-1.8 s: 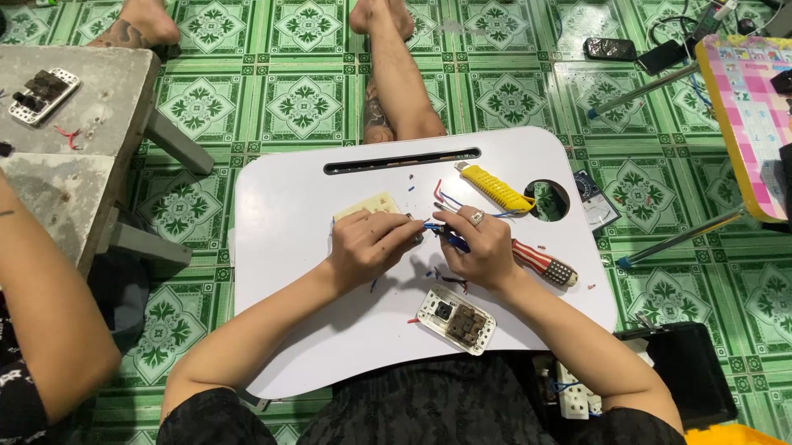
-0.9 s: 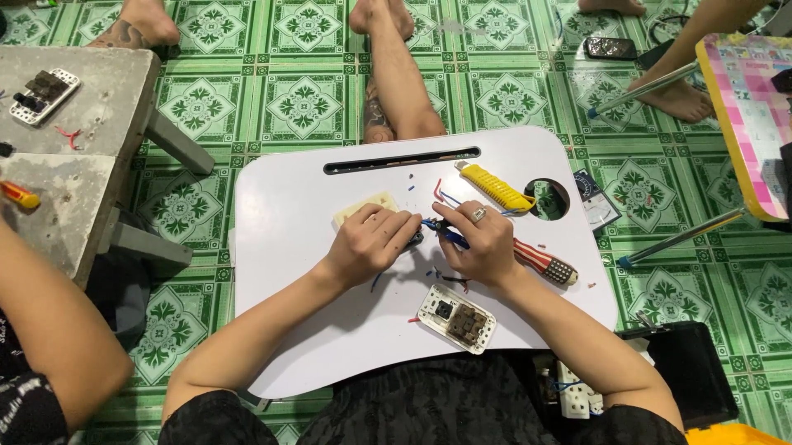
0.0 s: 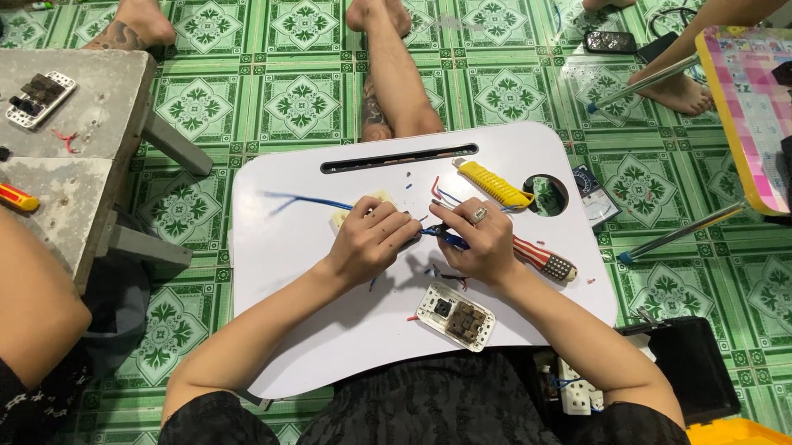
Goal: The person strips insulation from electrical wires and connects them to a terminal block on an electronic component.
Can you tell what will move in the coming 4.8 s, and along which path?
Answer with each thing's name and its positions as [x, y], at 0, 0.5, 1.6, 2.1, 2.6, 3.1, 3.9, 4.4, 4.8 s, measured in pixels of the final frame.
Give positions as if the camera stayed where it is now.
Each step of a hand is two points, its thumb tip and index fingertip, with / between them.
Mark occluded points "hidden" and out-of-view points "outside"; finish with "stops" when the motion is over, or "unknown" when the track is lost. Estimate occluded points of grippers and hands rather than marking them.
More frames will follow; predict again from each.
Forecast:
long blue wire: [339, 205] [338, 202] [370, 204] [363, 204] [359, 203] [367, 202] [349, 203] [346, 196] [351, 195]
left hand: [414, 224]/[420, 226] [419, 229]/[421, 224] [417, 226]/[424, 223] [415, 225]/[425, 224] [416, 229]/[419, 230] [422, 234]/[427, 234] [420, 235]/[422, 244] stops
right hand: [436, 225]/[430, 207] [436, 225]/[430, 206] [437, 233]/[435, 212] [433, 235]/[432, 209] [433, 234]/[428, 214] [434, 241]/[424, 219] stops

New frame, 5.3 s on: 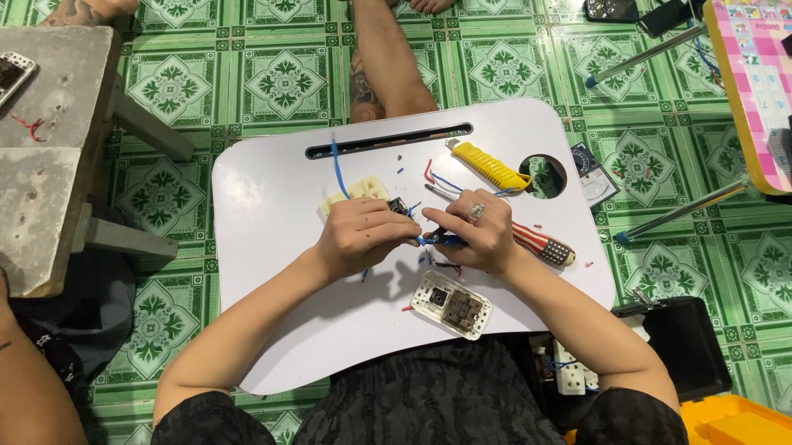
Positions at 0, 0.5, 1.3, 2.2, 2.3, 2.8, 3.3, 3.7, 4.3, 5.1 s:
blue-handled wire cutters: [449, 240] [449, 240] [447, 246] [449, 235] [449, 235] [440, 229] [425, 235] [423, 238] [424, 240] [425, 245]
long blue wire: [342, 184] [359, 191] [359, 192] [310, 211] [307, 218] [302, 211] [329, 194] [328, 199] [336, 197] [340, 198]
left hand: [417, 234]/[420, 234] [418, 236]/[423, 235] [421, 240]/[422, 240] [403, 238]/[413, 236] [403, 238]/[413, 236] [414, 225]/[405, 219] [406, 222]/[379, 232] [401, 222]/[372, 243] [405, 221]/[371, 241] [411, 219]/[369, 240]
right hand: [428, 230]/[418, 211] [429, 234]/[420, 212] [429, 245]/[419, 221] [428, 231]/[421, 203] [428, 231]/[422, 204] [423, 227]/[410, 218] [423, 223]/[412, 250] [426, 228]/[414, 254] [426, 225]/[412, 249] [428, 225]/[409, 245]

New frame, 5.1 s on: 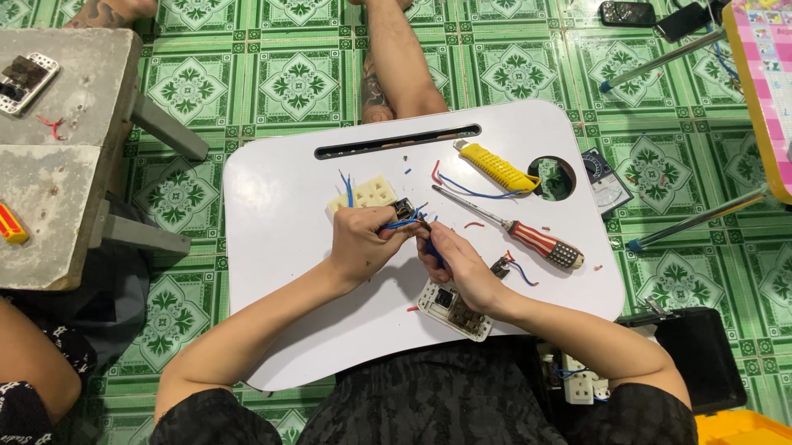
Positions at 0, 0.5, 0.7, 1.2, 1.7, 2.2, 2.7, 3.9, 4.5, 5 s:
blue-handled wire cutters: [433, 247] [447, 218] [459, 219] [450, 228] [451, 235] [448, 229] [450, 223] [447, 226] [446, 233] [445, 234]
long blue wire: [350, 198] [353, 197] [348, 191] [344, 184] [351, 183] [338, 189] [333, 185] [330, 185] [337, 181] [349, 174]
left hand: [419, 220]/[377, 241] [418, 208]/[376, 212] [410, 203]/[391, 192] [421, 208]/[420, 202] [422, 221]/[418, 218] [420, 218]/[412, 229] [421, 215]/[414, 223] [423, 215]/[405, 219] [421, 215]/[405, 219] [420, 211]/[414, 214]
right hand: [436, 228]/[417, 246] [441, 211]/[432, 221] [441, 217]/[449, 208] [426, 227]/[432, 197] [432, 222]/[430, 224] [434, 223]/[435, 224] [437, 216]/[435, 205] [431, 219]/[431, 213] stops

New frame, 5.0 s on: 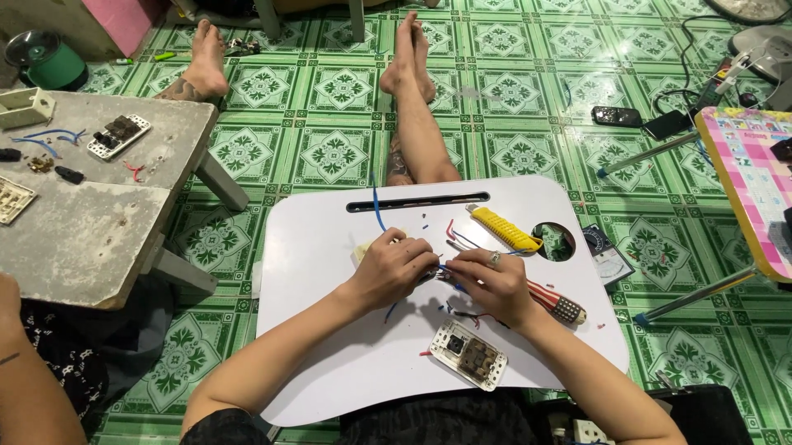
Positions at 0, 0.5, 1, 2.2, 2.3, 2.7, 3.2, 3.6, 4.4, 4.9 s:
blue-handled wire cutters: [460, 281] [464, 281] [473, 274] [475, 273] [477, 275] stops
long blue wire: [381, 224] [374, 229] [367, 256] [362, 272] [364, 268] [427, 275] [405, 261] [405, 262] [441, 260] [468, 141]
left hand: [440, 259]/[434, 262] [441, 263]/[432, 267] [434, 282]/[425, 283] [435, 260]/[431, 271] [435, 262]/[432, 272] [439, 289]/[439, 295] [446, 290]/[444, 296] [440, 293]/[446, 301] [438, 235]/[435, 243] [478, 143]/[480, 137]
right hand: [450, 266]/[445, 263] [453, 267]/[449, 266] [448, 278]/[446, 286] [447, 273]/[445, 270] [453, 266]/[451, 263] [450, 281]/[446, 264] [452, 289]/[447, 297] [450, 292]/[449, 297] [457, 259]/[450, 261] [470, 152]/[480, 145]

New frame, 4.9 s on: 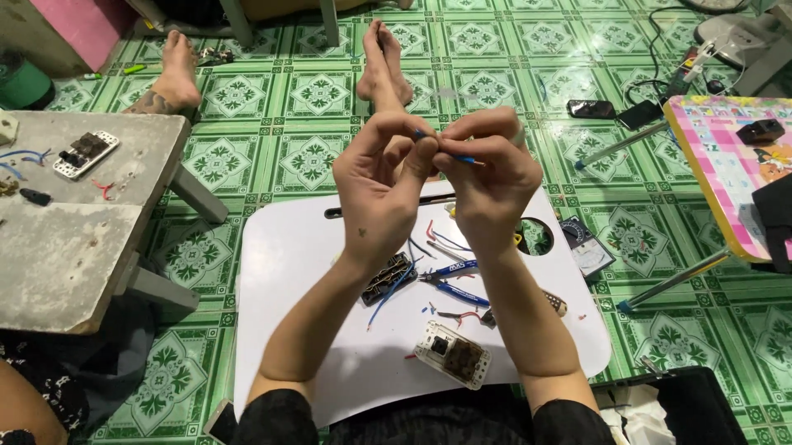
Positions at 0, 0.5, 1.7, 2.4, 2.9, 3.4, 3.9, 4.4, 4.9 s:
long blue wire: [427, 137] [384, 184] hidden [362, 209] [416, 285] [421, 313] stops
blue wire strand: [462, 157] [406, 165] hidden [487, 268] [474, 286] [475, 294] [473, 289] stops
black socket terminal block: [387, 279] [387, 279] [387, 279] [387, 279] [387, 279] [396, 257] [380, 267] [379, 254] [400, 261]
short blue wire: [390, 292] [390, 292] [390, 292] [390, 292] [390, 292] [390, 292] [400, 280] [409, 274] [438, 291]
left hand: [440, 139]/[441, 133] [380, 116]/[385, 118] [230, 148]/[222, 143] [331, 162]/[330, 162] [395, 254]/[395, 251] [399, 298]/[399, 265] [398, 291]/[401, 275] [400, 283]/[405, 268] [396, 306]/[403, 260]
right hand: [434, 149]/[442, 141] [414, 168]/[407, 180] [434, 290]/[428, 271] [468, 227]/[461, 217] [456, 237]/[450, 230] [454, 245]/[451, 240] [453, 242]/[451, 237] [452, 237]/[450, 234] [451, 237]/[448, 231]

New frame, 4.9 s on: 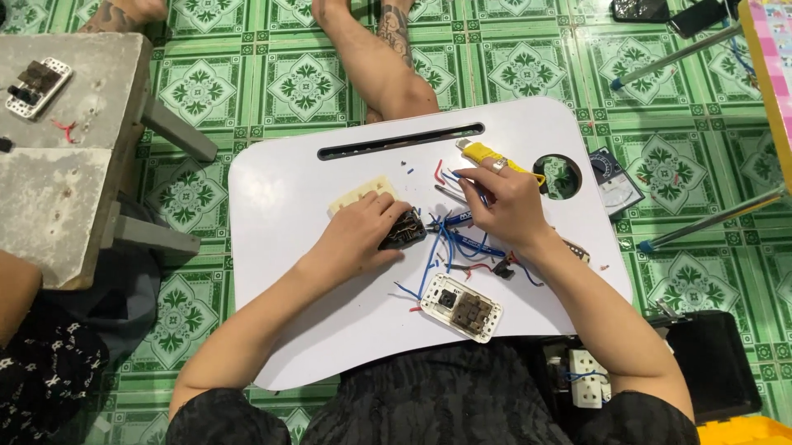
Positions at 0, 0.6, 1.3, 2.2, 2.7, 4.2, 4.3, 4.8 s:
blue wire strand: [485, 239] [491, 209] [438, 205] [425, 210] [470, 249] [428, 218] [428, 218] [427, 226]
black socket terminal block: [398, 230] [406, 205] [406, 197] [391, 196] [395, 203] [402, 209] stops
left hand: [400, 256]/[407, 207] [394, 198]/[412, 180] [400, 200]/[410, 172] [402, 206]/[402, 206] [398, 213]/[406, 220] [403, 216]/[395, 205] [402, 217]/[392, 208] [403, 219]/[395, 212]
right hand: [462, 181]/[459, 174] [465, 192]/[458, 181] [447, 202]/[439, 201] [441, 207]/[436, 206] [431, 234]/[428, 246] [432, 223]/[436, 219] [433, 223]/[438, 219] [424, 230]/[423, 220]

